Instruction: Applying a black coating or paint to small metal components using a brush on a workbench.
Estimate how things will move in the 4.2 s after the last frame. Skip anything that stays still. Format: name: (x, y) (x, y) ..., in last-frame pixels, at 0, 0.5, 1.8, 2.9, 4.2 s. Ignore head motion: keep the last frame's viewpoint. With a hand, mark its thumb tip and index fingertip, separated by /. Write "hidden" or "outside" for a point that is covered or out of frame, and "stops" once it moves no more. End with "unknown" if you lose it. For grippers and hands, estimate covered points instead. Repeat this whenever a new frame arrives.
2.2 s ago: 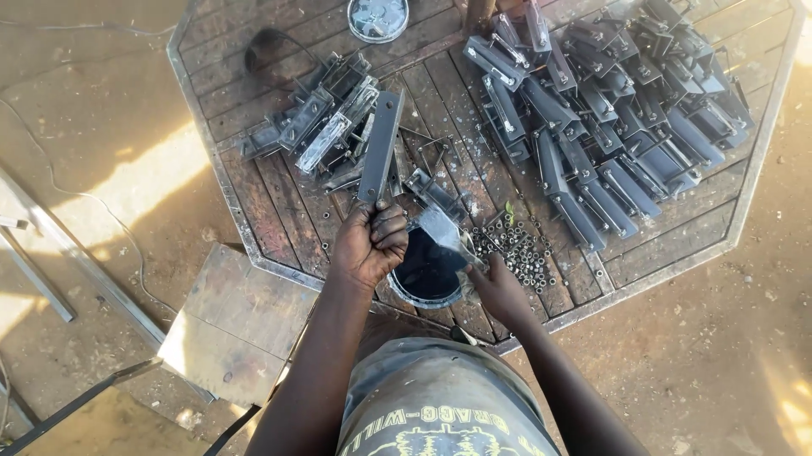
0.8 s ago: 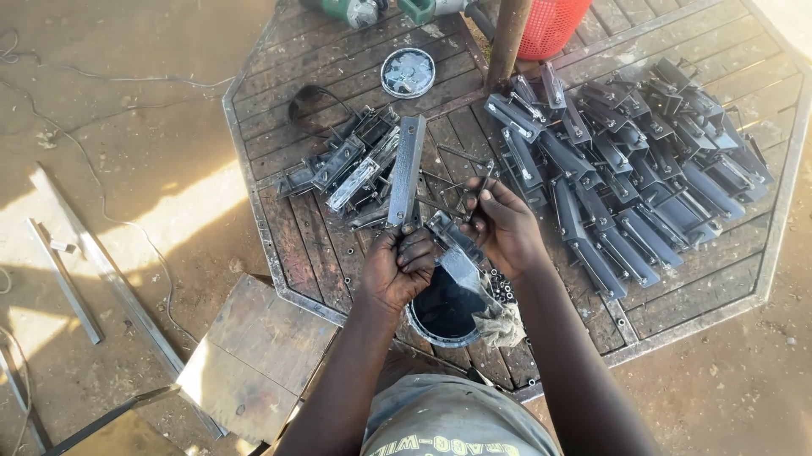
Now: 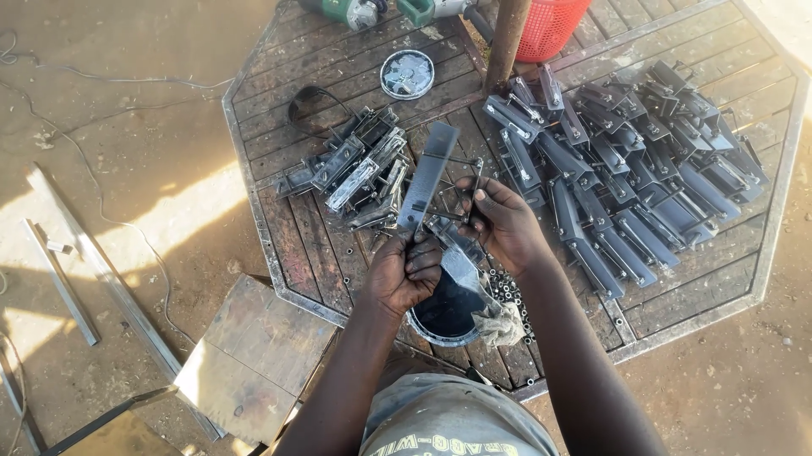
dark metal angle bracket with holes: (426, 180) (442, 210) (403, 190) (396, 198) (380, 199)
metal scraper with rag around its handle: (473, 281) (473, 281) hidden (467, 278) (471, 262)
narrow metal strip with two bolts: (472, 193) hidden hidden hidden (456, 198)
left hand: (417, 232)/(414, 237) (426, 251)/(423, 256) (406, 212)/(407, 221) (405, 225)/(361, 211) (385, 244)/(347, 202)
right hand: (478, 194)/(460, 184) (514, 174)/(517, 167) (408, 205)/(422, 213) (486, 318)/(498, 303) (508, 253)/(506, 260)

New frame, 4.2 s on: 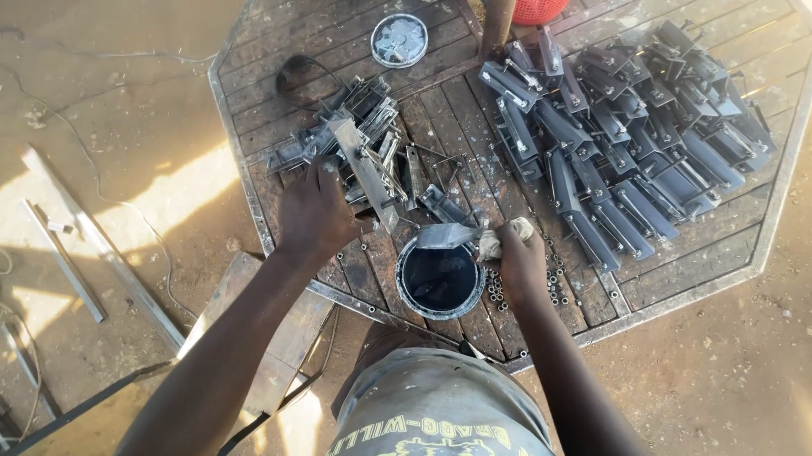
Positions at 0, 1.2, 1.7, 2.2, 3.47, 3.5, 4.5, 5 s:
dark metal angle bracket with holes: (365, 172) (365, 201) (380, 182) (393, 179) (398, 234) (399, 235) (404, 213) (414, 221)
metal scraper with rag around its handle: (459, 236) (461, 245) (460, 244) (468, 235) (470, 241) (470, 241) (501, 233) (462, 236)
left hand: (372, 219)/(331, 175) (376, 248)/(333, 196) (395, 231)/(347, 179) (405, 224)/(360, 173) (414, 228)/(376, 223) (416, 226)/(379, 223) (415, 203)/(373, 204) (429, 212)/(392, 213)
right hand: (498, 226)/(496, 233) (507, 246)/(507, 259) (502, 254)/(500, 257) (510, 253)/(505, 253) (491, 264)/(492, 260) (488, 266)/(490, 262) (515, 257)/(520, 256) (474, 255)/(481, 245)

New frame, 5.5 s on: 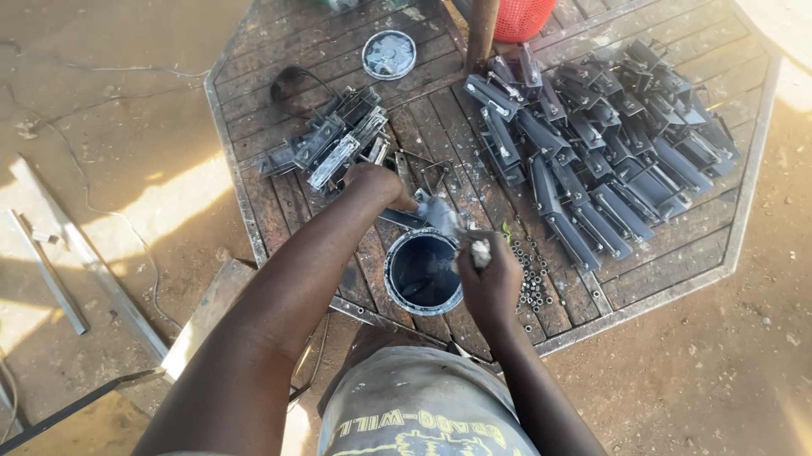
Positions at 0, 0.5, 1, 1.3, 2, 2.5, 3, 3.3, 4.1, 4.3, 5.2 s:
dark metal angle bracket with holes: (400, 215) (406, 204) (407, 181) (403, 176) (378, 201) (335, 238) (323, 205) (325, 202) (335, 205) (333, 201) (333, 189)
metal scraper with rag around its handle: (448, 223) (480, 216) (492, 213) (476, 223) (486, 219) (452, 254) stops
narrow metal strip with two bolts: (438, 174) (438, 174) (438, 174) (438, 174) (438, 174) (438, 174) (438, 174) (438, 174) (438, 174) (430, 172) (400, 183)
left hand: (413, 205)/(376, 201) (422, 192)/(378, 196) (423, 187)/(374, 169) (419, 188)/(371, 156) (378, 210)/(370, 213) (323, 247)/(327, 268) (313, 201)/(341, 231) (310, 197)/(343, 223) (318, 192)/(348, 225) (321, 182)/(337, 224) (321, 163)/(338, 218)
right hand: (464, 246)/(468, 234) (502, 236)/(505, 234) (524, 226)/(528, 230) (512, 234)/(516, 241) (520, 242)/(523, 234) (471, 275)/(474, 271) (441, 182)/(448, 181) (409, 201)/(415, 207) (412, 184)/(407, 175) (425, 161)/(417, 168) (396, 203)/(388, 203)

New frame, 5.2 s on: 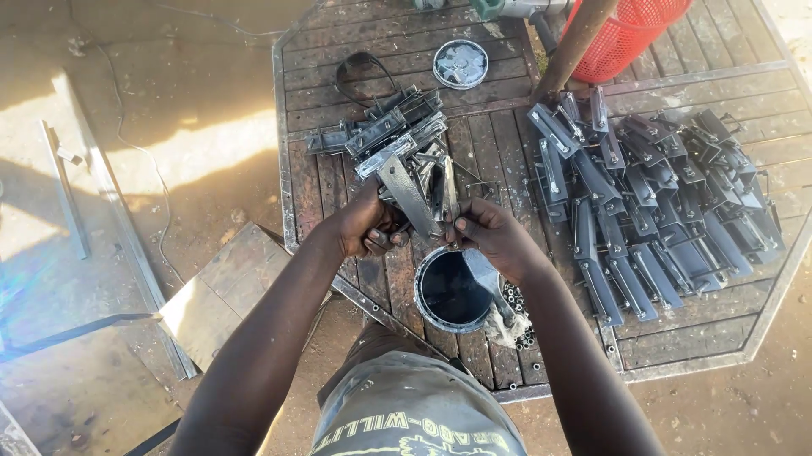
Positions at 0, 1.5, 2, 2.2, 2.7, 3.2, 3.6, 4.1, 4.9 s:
dark metal angle bracket with holes: (407, 195) (415, 196) (424, 194) (431, 197) (435, 195) (439, 194) (439, 190) (453, 195) (449, 171)
narrow metal strip with two bolts: (449, 198) (447, 188) (458, 194) (464, 193) (456, 189) (461, 183) (452, 181) (477, 194) (512, 159)
left hand: (403, 167)/(404, 225) (404, 154)/(399, 213) (410, 156)/(422, 220) (418, 155)/(436, 227) (423, 162)/(441, 232) (415, 165)/(436, 224) (419, 160)/(445, 223) (438, 174)/(445, 237) (430, 147)/(443, 206)
right hand: (457, 221)/(448, 219) (459, 219)/(451, 222) (460, 201)/(446, 215) (463, 178)/(446, 193) (442, 174)/(445, 193) (498, 157)/(493, 122) (441, 186)/(451, 185) (476, 166)/(482, 181) (511, 132)/(496, 163)

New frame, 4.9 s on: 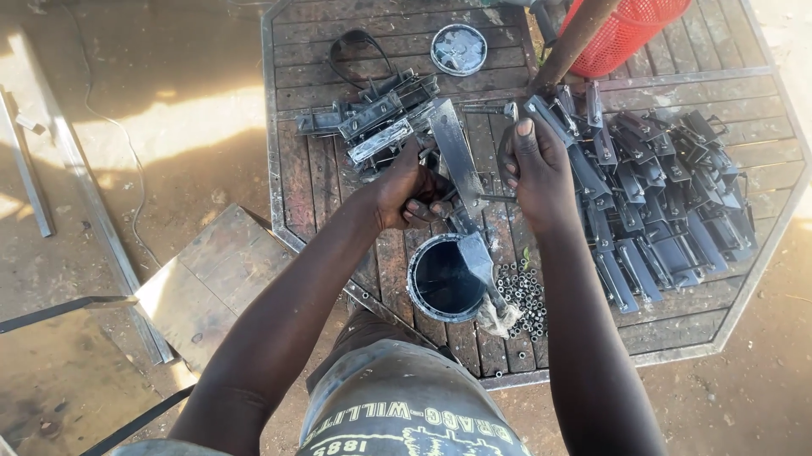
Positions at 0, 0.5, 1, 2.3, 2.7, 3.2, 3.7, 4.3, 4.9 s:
dark metal angle bracket with holes: (455, 157) (456, 152) (460, 150) (460, 175) (462, 173) (461, 167) (455, 146) (463, 159) (449, 182)
narrow metal strip with two bolts: (513, 149) (506, 158) (507, 162) (510, 172) (511, 169) (493, 168) (483, 158) (477, 161) (452, 178)
left hand: (438, 132)/(447, 193) (439, 129)/(449, 190) (438, 126)/(460, 197) (450, 149)/(464, 218) (446, 147)/(462, 214) (451, 146)/(463, 215) (451, 137)/(460, 208) (459, 148)/(464, 213) (439, 156)/(453, 224)
right hand: (525, 121)/(507, 151) (519, 133)/(501, 161) (521, 140)/(504, 166) (487, 147)/(495, 141) (490, 145)/(495, 139) (471, 154)/(473, 147) (461, 169)/(504, 111) (460, 181)/(506, 120) (491, 186)/(517, 141)

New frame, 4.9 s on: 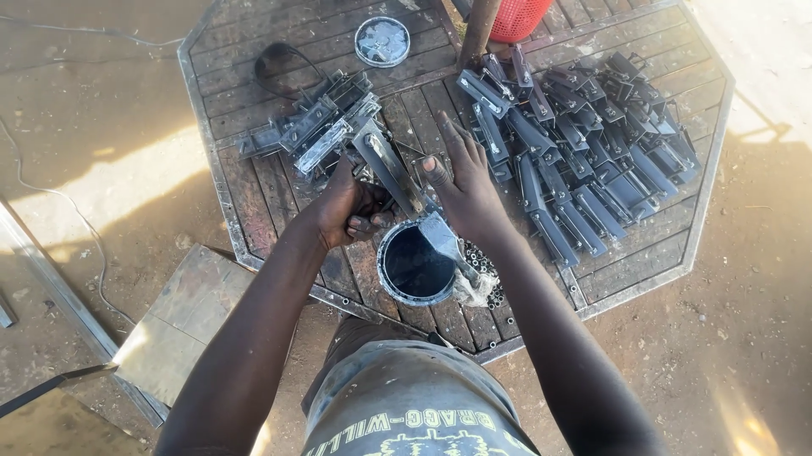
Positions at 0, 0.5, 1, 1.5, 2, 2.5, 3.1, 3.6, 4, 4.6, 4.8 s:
dark metal angle bracket with holes: (384, 167) (399, 176) (406, 196) (417, 212) (385, 204) (471, 277) (446, 275) (359, 209) (382, 201) (469, 200) (489, 193)
narrow metal strip with two bolts: (386, 162) (402, 172) (410, 192) (421, 208) (389, 204) (473, 280) (450, 279) (362, 210) (385, 201) (472, 198) (491, 189)
left hand: (367, 144)/(400, 207) (380, 156)/(407, 219) (391, 172)/(413, 238) (392, 182)/(413, 256) (374, 170)/(389, 247) (477, 248)/(444, 302) (449, 248)/(422, 307) (354, 165)/(351, 254) (357, 161)/(367, 243) (409, 196)/(418, 225) (407, 187)/(415, 204)
right hand: (422, 160)/(439, 112) (410, 203)/(425, 149) (413, 208)/(422, 181) (424, 212)/(425, 199) (387, 211)/(402, 197) (465, 277)/(489, 269) (449, 280)/(467, 269) (353, 208)/(380, 193) (375, 201)/(391, 186) (471, 202)/(478, 192) (490, 193)/(496, 184)

